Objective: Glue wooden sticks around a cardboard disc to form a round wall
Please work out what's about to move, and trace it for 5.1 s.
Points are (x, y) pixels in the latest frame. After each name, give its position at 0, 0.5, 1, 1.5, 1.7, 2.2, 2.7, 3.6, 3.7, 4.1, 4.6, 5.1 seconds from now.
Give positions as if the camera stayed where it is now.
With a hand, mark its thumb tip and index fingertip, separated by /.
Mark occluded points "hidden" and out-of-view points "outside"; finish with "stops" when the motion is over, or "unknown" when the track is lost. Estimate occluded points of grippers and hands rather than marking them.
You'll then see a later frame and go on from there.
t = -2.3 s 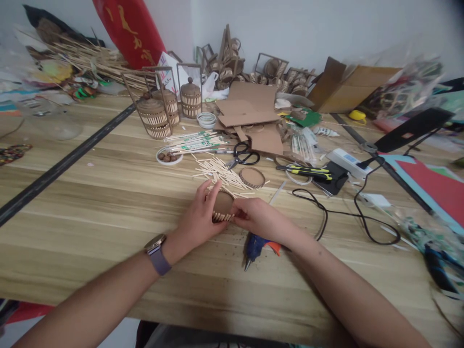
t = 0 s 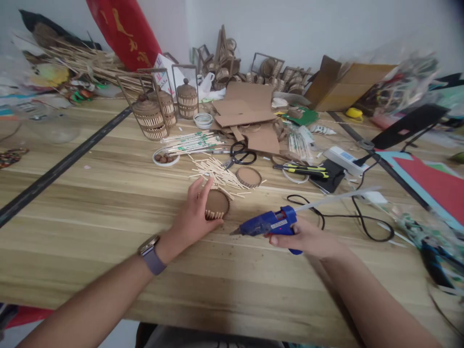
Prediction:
blue hot glue gun: (267, 223) (260, 221) (257, 222) (256, 223) (256, 223) (255, 223) (255, 223) (253, 243) stops
short wooden stick: hidden hidden hidden hidden hidden hidden hidden hidden hidden (239, 191) (232, 213) (225, 216)
right hand: (267, 242)/(267, 237) (251, 230)/(245, 222) (249, 230)/(243, 222) (248, 230)/(245, 225) (248, 230)/(246, 227) (248, 230)/(246, 228) (247, 229)/(247, 229) (263, 211)/(270, 221) (258, 203)/(258, 209) (245, 196)/(239, 196) (239, 210)/(238, 212) (231, 217)/(230, 219)

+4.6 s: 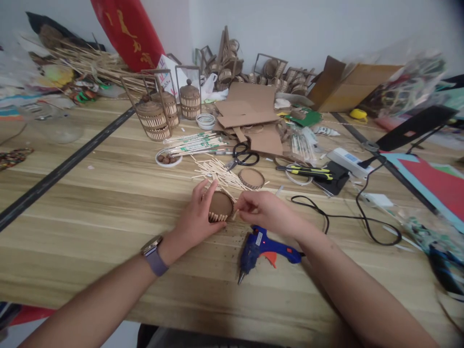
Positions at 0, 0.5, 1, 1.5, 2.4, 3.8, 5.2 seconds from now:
blue hot glue gun: (257, 245) (257, 245) (257, 245) (257, 245) (258, 245) (266, 226) (261, 227)
right hand: (243, 212)/(241, 213) (234, 219)/(233, 220) (231, 217)/(232, 219) (231, 217)/(232, 218) (277, 259)/(275, 247) (254, 233)/(259, 232) (250, 232)/(252, 231)

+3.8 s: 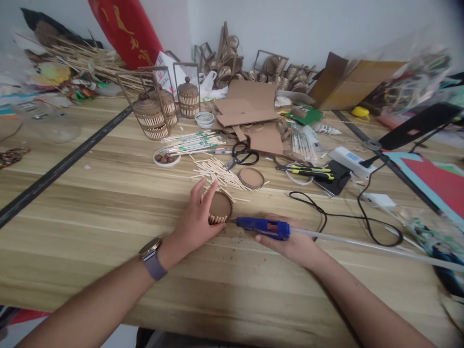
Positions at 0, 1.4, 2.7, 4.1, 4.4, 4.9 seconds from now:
blue hot glue gun: (265, 227) (260, 228) (256, 248) stops
short wooden stick: (244, 200) (244, 200) (244, 200) (244, 200) (234, 216) (228, 220)
right hand: (253, 235)/(258, 233) (248, 233)/(251, 232) (260, 226)/(279, 243) (250, 205)/(245, 204) (242, 219)/(233, 221) (234, 221)/(230, 222)

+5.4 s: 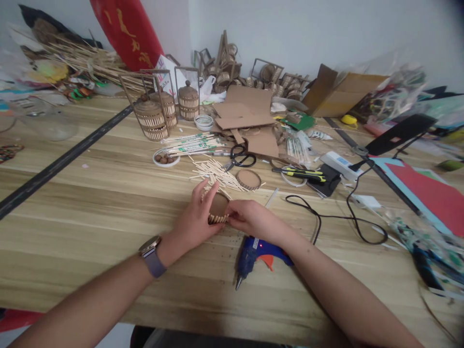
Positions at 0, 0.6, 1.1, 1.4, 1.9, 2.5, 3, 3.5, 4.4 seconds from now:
blue hot glue gun: (253, 249) (253, 249) (253, 249) (254, 246) (256, 230) (261, 225) (256, 227) stops
left hand: (219, 221)/(220, 182) (219, 222)/(218, 182) (221, 228)/(217, 182) (209, 214)/(220, 184) (217, 219)/(219, 186) stops
right hand: (231, 219)/(229, 222) (230, 219)/(229, 219) (273, 254)/(277, 243) (275, 257)/(274, 252) (268, 245)/(264, 235) (253, 235)/(254, 232) (248, 235)/(252, 233) stops

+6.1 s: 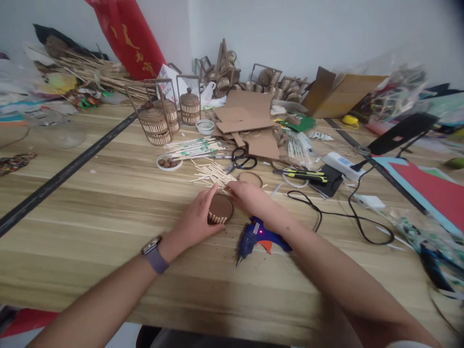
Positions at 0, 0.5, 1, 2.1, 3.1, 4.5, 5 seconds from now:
short wooden stick: (226, 186) (239, 198) (227, 220) (227, 220) (225, 221) hidden hidden
right hand: (235, 194)/(228, 193) (246, 202)/(242, 204) (231, 220)/(228, 222) (228, 220)/(231, 225) (224, 222)/(227, 221) (227, 219)/(229, 221) (227, 219)/(228, 222)

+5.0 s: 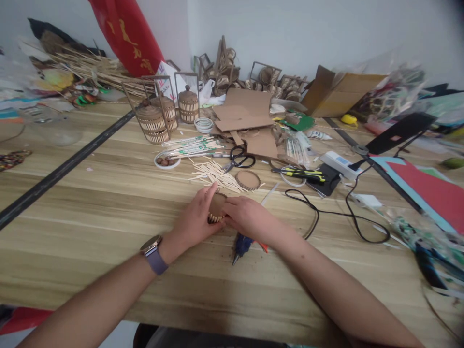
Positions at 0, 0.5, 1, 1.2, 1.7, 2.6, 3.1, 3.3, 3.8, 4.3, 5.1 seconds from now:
blue hot glue gun: (243, 245) (243, 245) (252, 231) (260, 226) (273, 212) (259, 226) stops
right hand: (225, 217)/(226, 220) (237, 212)/(241, 212) (268, 242)/(258, 234) (275, 235)/(265, 228) (262, 224)/(261, 220) (249, 235)/(250, 232) (248, 235)/(248, 229) (248, 235)/(249, 230) (247, 235)/(251, 234) (247, 235)/(253, 236) (247, 235)/(254, 237)

